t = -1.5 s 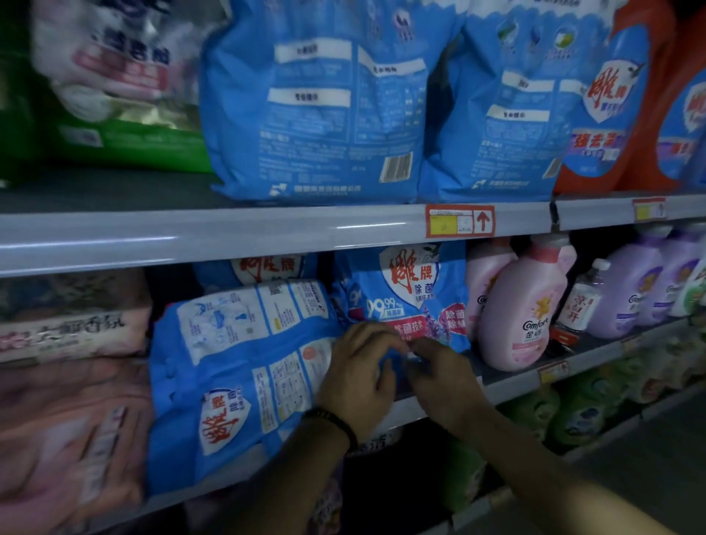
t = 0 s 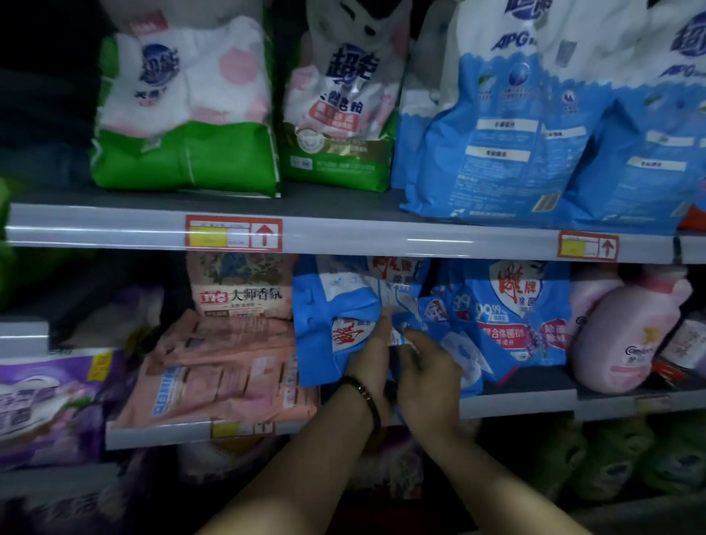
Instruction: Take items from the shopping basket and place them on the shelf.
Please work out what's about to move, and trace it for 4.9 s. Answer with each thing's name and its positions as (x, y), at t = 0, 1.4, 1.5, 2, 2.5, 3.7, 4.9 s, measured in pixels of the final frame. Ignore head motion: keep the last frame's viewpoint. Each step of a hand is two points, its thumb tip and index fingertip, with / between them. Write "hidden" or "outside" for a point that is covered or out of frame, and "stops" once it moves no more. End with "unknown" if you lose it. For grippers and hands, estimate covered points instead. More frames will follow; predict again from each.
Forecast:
blue detergent powder bag: (353, 318) (234, 351) stops
blue detergent powder bag: (452, 347) (422, 340) (423, 339) (415, 343) (468, 365) (405, 320) (395, 298)
left hand: (398, 310)/(413, 335) (443, 422)/(474, 370) (437, 424)/(468, 374) (434, 422)/(413, 360) (415, 390)/(416, 406) (390, 351)/(366, 311) (361, 319)/(329, 324)
right hand: (410, 349)/(395, 350) (494, 383)/(499, 389) (492, 371)/(497, 377) (490, 332)/(489, 337) (508, 313)/(470, 322) (440, 345)/(447, 333) (399, 335)/(420, 297)

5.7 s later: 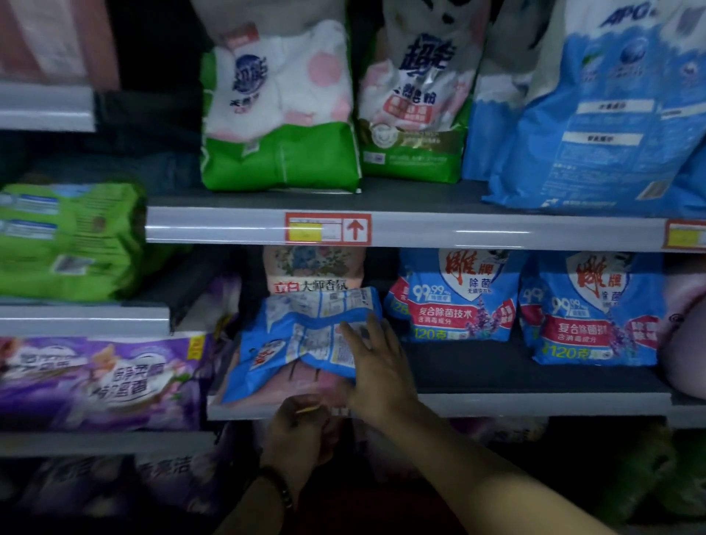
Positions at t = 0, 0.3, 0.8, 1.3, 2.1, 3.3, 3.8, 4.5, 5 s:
blue detergent powder bag: (307, 336) (305, 333) (322, 374) (451, 436) (510, 447) (479, 311) (474, 306) (483, 310) (483, 310)
pink floral detergent bag: (292, 381) (292, 381) (292, 381) (292, 381) (292, 381) (292, 381) (292, 381) (292, 381) (302, 341)
left hand: (329, 417)/(327, 406) (321, 430)/(321, 431) (336, 433)/(328, 430) (350, 393)/(350, 380) (447, 389)/(425, 372) (460, 332)/(442, 298) (445, 319)/(422, 306) (331, 429)/(322, 428) (290, 502)/(285, 493)
right hand: (333, 378)/(344, 317) (322, 346)/(325, 330) (394, 287)/(405, 338) (539, 392)/(530, 414) (643, 365)/(591, 369) (524, 333)/(531, 325) (512, 338)/(541, 324) (330, 424)/(334, 356) (341, 365)/(338, 362)

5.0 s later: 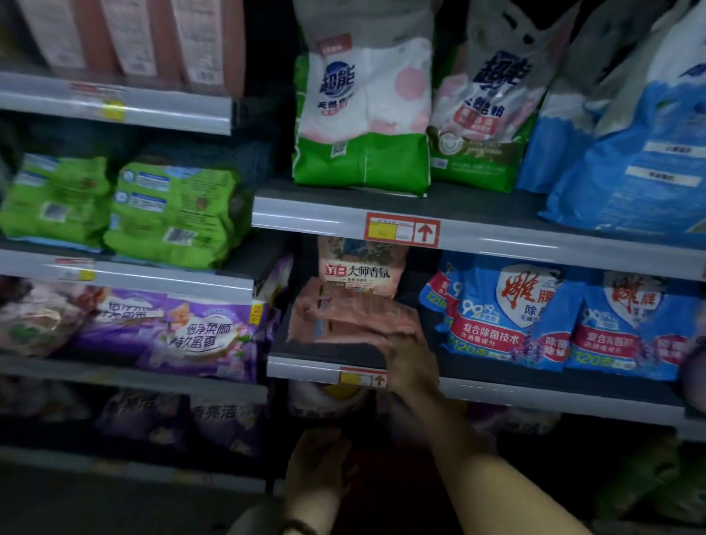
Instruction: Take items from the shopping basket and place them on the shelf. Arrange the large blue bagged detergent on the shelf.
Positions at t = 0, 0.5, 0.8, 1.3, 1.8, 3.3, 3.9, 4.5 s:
pink floral detergent bag: (355, 320) (378, 325) (383, 361) (376, 324) (362, 285) (351, 278) (351, 278) hidden
large blue and white APG detergent pouch: (645, 138) (645, 138) (645, 138) (645, 138) (645, 138) (645, 138) (632, 144) (614, 133)
left hand: (346, 447)/(344, 440) (344, 382)/(313, 369) (334, 387)/(331, 372) (338, 330)/(331, 331) (336, 292)/(330, 277) (551, 249)/(557, 221) (571, 228)/(586, 214) (642, 206)/outside
right hand: (388, 345)/(384, 342) (446, 339)/(432, 349) (449, 373)/(436, 388) (404, 379)/(416, 351) (391, 303)/(398, 282) (661, 271)/(674, 245) (694, 177)/outside outside/(700, 174)

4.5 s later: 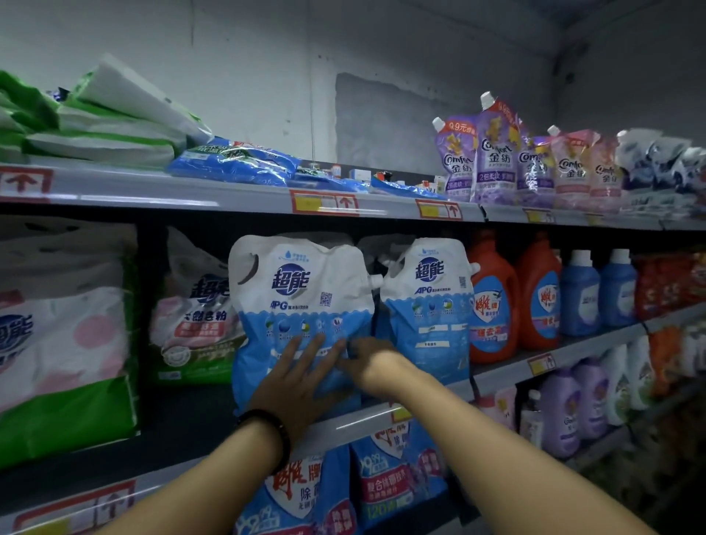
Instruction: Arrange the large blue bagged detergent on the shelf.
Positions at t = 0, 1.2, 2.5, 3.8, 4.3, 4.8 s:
large blue and white APG detergent pouch: (428, 309) (464, 298) (457, 306) (429, 311) stops
left hand: (319, 396)/(359, 376) (320, 408)/(362, 373) (444, 355)/(421, 329) (404, 350)/(382, 336) (330, 418)/(339, 388) (307, 430)/(314, 379)
right hand: (342, 354)/(349, 357) (469, 213)/(482, 258) (487, 358)/(485, 340) (408, 331)/(449, 315) (408, 350)/(448, 320) (327, 352)/(340, 329)

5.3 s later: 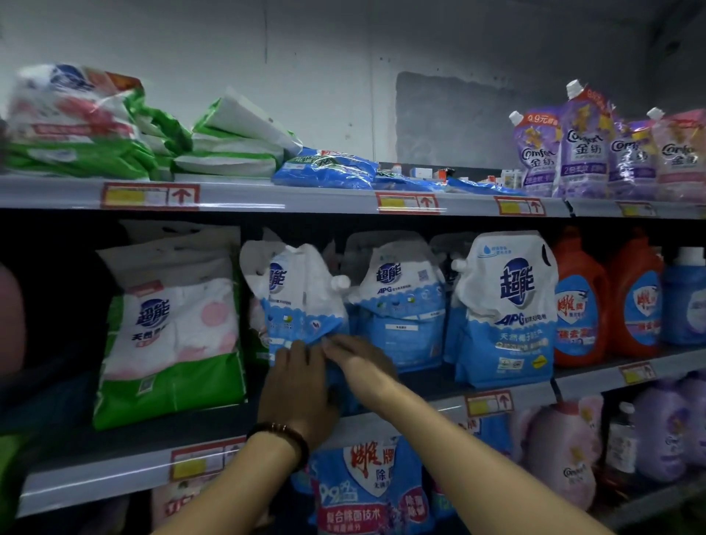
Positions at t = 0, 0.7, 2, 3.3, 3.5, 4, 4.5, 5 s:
large blue and white APG detergent pouch: (300, 325) (304, 324) (296, 328) (296, 328) (296, 328) (296, 328) (296, 323) (284, 313)
left hand: (333, 395)/(321, 358) (346, 374)/(346, 363) (399, 367)/(363, 317) (418, 384)/(389, 331) (415, 384)/(397, 331) (407, 389)/(393, 337) (337, 378)/(321, 362) (357, 372)/(285, 339)
right hand: (325, 338)/(321, 345) (367, 318)/(383, 320) (425, 247)/(425, 268) (393, 350)/(408, 335) (389, 341)/(391, 341) (406, 349)/(402, 348) (290, 315)/(330, 314) (279, 272)/(294, 280)

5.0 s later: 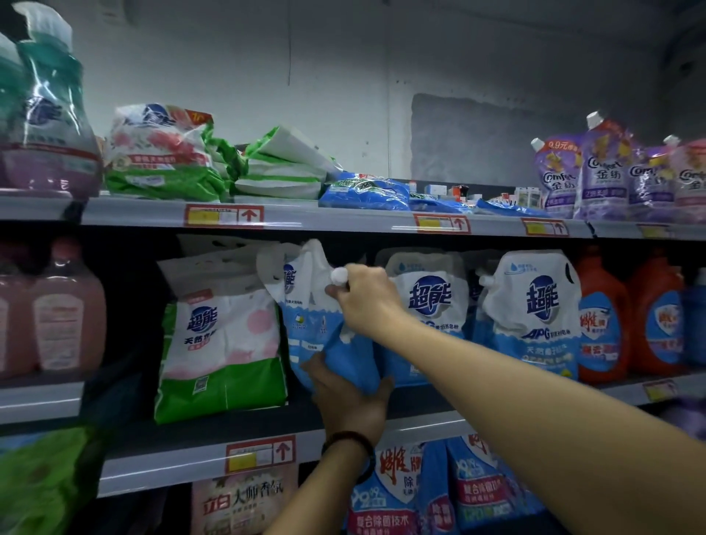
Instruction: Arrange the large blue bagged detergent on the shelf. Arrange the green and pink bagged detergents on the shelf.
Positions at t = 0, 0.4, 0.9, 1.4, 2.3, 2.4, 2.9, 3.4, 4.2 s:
large blue and white APG detergent pouch: (325, 322) (341, 338) (358, 357) (413, 335) (428, 333) stops
left hand: (399, 376)/(334, 344) (376, 369)/(315, 345) (347, 386)/(332, 373) (381, 346)/(387, 339) (393, 340)/(398, 345) (390, 341)/(397, 348) (377, 372)/(359, 369) (244, 398)/(228, 375) (246, 400)/(229, 367)
right hand: (330, 284)/(343, 291) (339, 263)/(352, 285) (414, 322)/(437, 324) (453, 354)/(450, 327) (417, 346)/(458, 314) (415, 346)/(455, 315) (414, 346)/(452, 314) (408, 370)/(435, 342) (246, 361)/(260, 348)

